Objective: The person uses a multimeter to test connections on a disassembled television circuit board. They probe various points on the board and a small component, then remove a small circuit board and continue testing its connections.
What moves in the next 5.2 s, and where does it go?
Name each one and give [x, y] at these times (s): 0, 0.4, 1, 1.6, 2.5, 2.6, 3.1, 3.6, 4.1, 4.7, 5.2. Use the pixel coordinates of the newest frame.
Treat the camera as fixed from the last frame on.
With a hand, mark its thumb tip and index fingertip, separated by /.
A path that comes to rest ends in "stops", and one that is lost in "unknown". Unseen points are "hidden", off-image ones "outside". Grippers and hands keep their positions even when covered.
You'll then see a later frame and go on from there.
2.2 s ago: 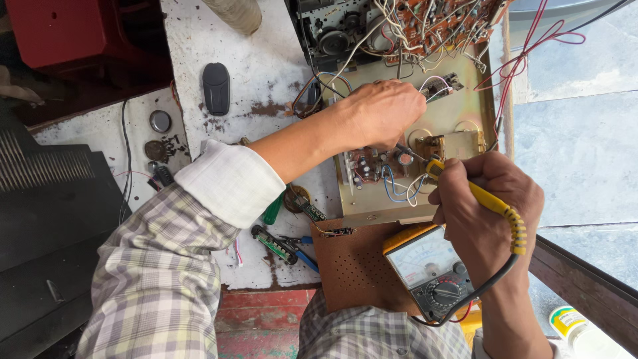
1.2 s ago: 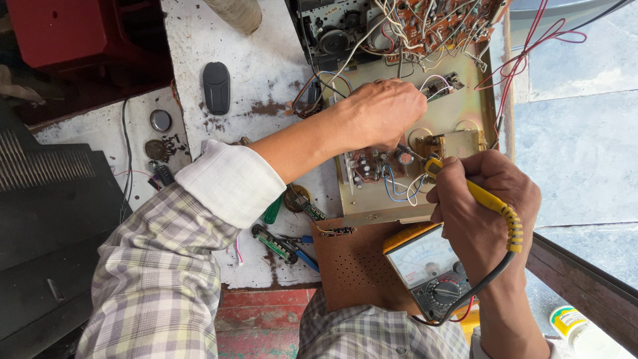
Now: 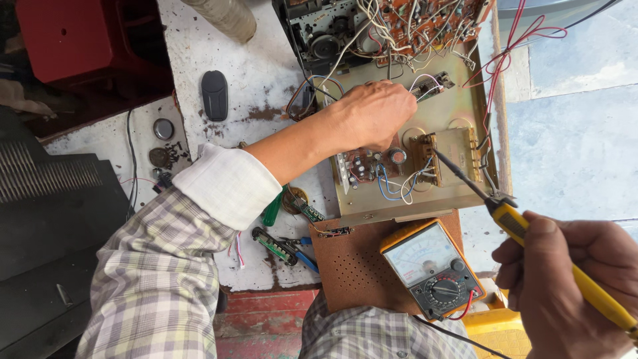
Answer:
yellow soldering iron: [528, 235] [554, 247] [570, 254] [589, 256] [582, 254] [581, 254] [575, 256] [572, 257] [580, 264] [580, 261] [584, 258]
small narrow circuit board with white and pink wires: [431, 87] [431, 87] [437, 87] [431, 92] [424, 109] [426, 109] [431, 104] stops
left hand: [381, 127]/[386, 119] [378, 125]/[381, 122] [384, 125]/[416, 105] [384, 107]/[387, 117] [376, 124]/[379, 129] [379, 121]/[386, 126] [387, 121]/[392, 119] [397, 109]/[403, 114] [389, 113]/[397, 118] [386, 118]/[398, 118] [403, 116]/[406, 116]
right hand: [547, 213]/[538, 230] [585, 239]/[550, 238] [620, 270]/[591, 258] [637, 277]/[606, 256] [627, 276]/[605, 256] [626, 277]/[605, 255] [627, 289]/[603, 267] [620, 290]/[593, 271] [628, 290]/[602, 270] [635, 287]/[603, 266] [636, 281]/[607, 262]

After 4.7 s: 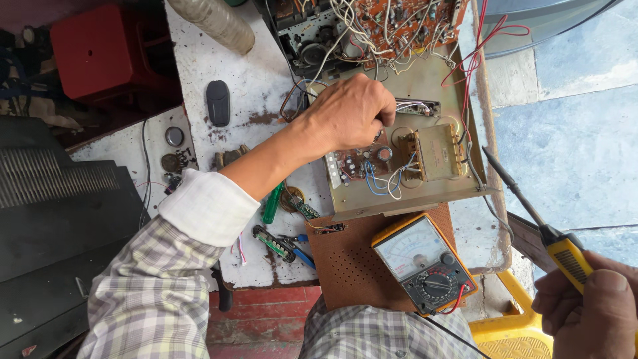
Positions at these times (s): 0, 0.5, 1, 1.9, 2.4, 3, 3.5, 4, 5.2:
yellow soldering iron: [564, 254] [560, 247] [569, 231] [582, 238] [586, 239] [568, 247] [451, 217] [428, 188] [420, 184]
left hand: [371, 121]/[383, 120] [388, 119]/[392, 119] [394, 127]/[397, 125] [369, 113]/[376, 110] [369, 129]/[381, 125] stops
right hand: [615, 276]/[590, 260] [606, 266]/[585, 252] [597, 249]/[588, 231] [609, 262]/[596, 246] [614, 265]/[597, 247] [598, 266]/[588, 253] [440, 208]/[439, 191] [413, 182]/[409, 167] [405, 178]/[401, 164]

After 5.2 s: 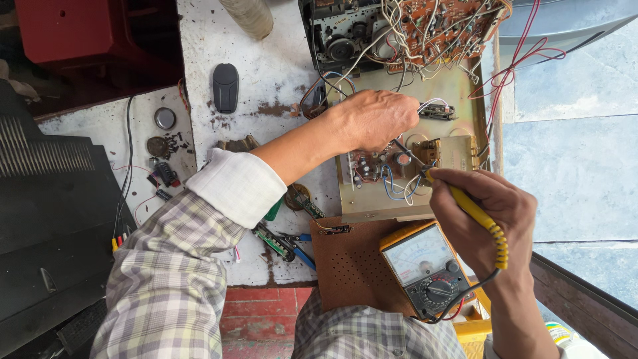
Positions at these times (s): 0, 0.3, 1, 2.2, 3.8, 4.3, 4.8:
yellow soldering iron: [457, 193] [470, 206] [530, 240] [633, 271] hidden hidden hidden
left hand: [390, 127]/[397, 125] [389, 129]/[393, 125] [395, 130]/[394, 124] [398, 96]/[400, 91] [221, 249]/[218, 246] [229, 223]/[225, 228] [233, 231]/[226, 231]
right hand: [441, 187]/[437, 172] [454, 198]/[453, 183] [536, 230]/[537, 225] outside/[626, 282] unknown

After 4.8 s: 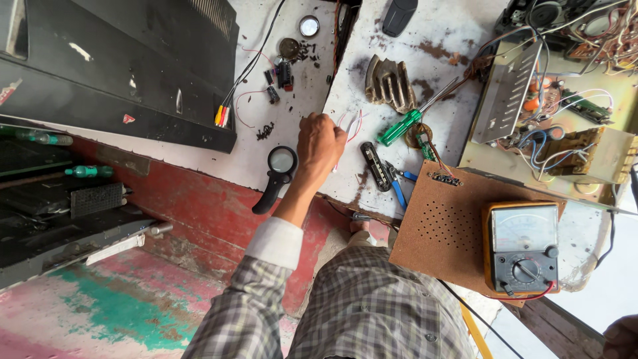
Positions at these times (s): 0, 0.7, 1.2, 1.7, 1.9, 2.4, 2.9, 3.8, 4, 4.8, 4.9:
yellow soldering iron: hidden [634, 324] outside outside outside outside outside outside outside outside outside
short thin red wire: [341, 119] [428, 146] hidden hidden hidden hidden hidden hidden hidden hidden hidden
left hand: [339, 130]/[330, 128] [416, 150]/[412, 146] [386, 121]/[381, 119] [420, 118]/[419, 122] [419, 119]/[417, 123] [462, 101]/[461, 101] [558, 115]/[557, 108] [529, 118]/[532, 109] [537, 115]/[540, 106] [526, 120]/[525, 108] [523, 119]/[522, 108]

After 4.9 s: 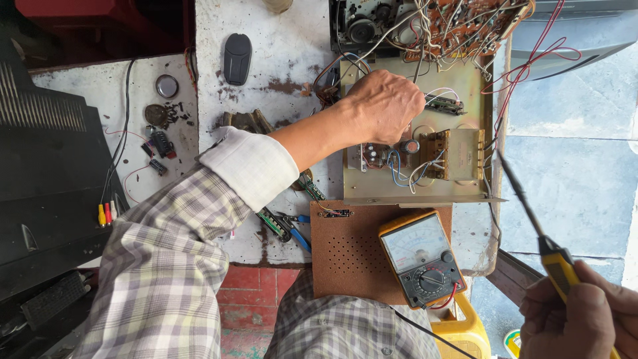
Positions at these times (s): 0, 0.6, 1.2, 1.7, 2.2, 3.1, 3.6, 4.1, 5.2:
yellow soldering iron: [556, 264] [471, 257] [452, 247] [413, 209] [409, 194] [411, 193] [409, 190] [409, 187] [405, 278]
left hand: [397, 122]/[392, 112] [414, 108]/[407, 107] [416, 114]/[404, 114] [415, 118]/[402, 115] [415, 117]/[402, 115] [416, 116]/[404, 114] [415, 114]/[403, 112] [415, 116]/[404, 112] [399, 84]/[412, 71]
right hand: [587, 277]/[559, 270] [483, 255]/[479, 252] [458, 245]/[460, 239] [406, 198]/[409, 188] [398, 180]/[405, 174] [402, 177]/[409, 178] [401, 172]/[407, 171] [401, 169]/[407, 170] [418, 281]/[409, 272]

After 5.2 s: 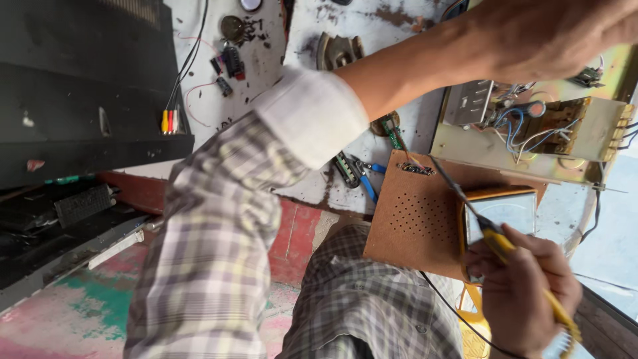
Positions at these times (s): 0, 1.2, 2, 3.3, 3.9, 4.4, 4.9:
yellow soldering iron: [500, 244] [404, 183] [542, 263] [509, 330] [516, 205] [519, 166] [519, 161]
left hand: [621, 16]/outside [244, 136]/[250, 141] [460, 91]/[454, 88] [517, 111]/[513, 103] [512, 120]/[512, 99] [517, 105]/[510, 101] [513, 113]/[510, 97]
right hand: [519, 250]/[504, 240] [391, 160]/[398, 168] [567, 266]/[551, 276] [533, 351]/[514, 341] [511, 194]/[528, 183] [515, 147]/[526, 137] [518, 140]/[526, 135]

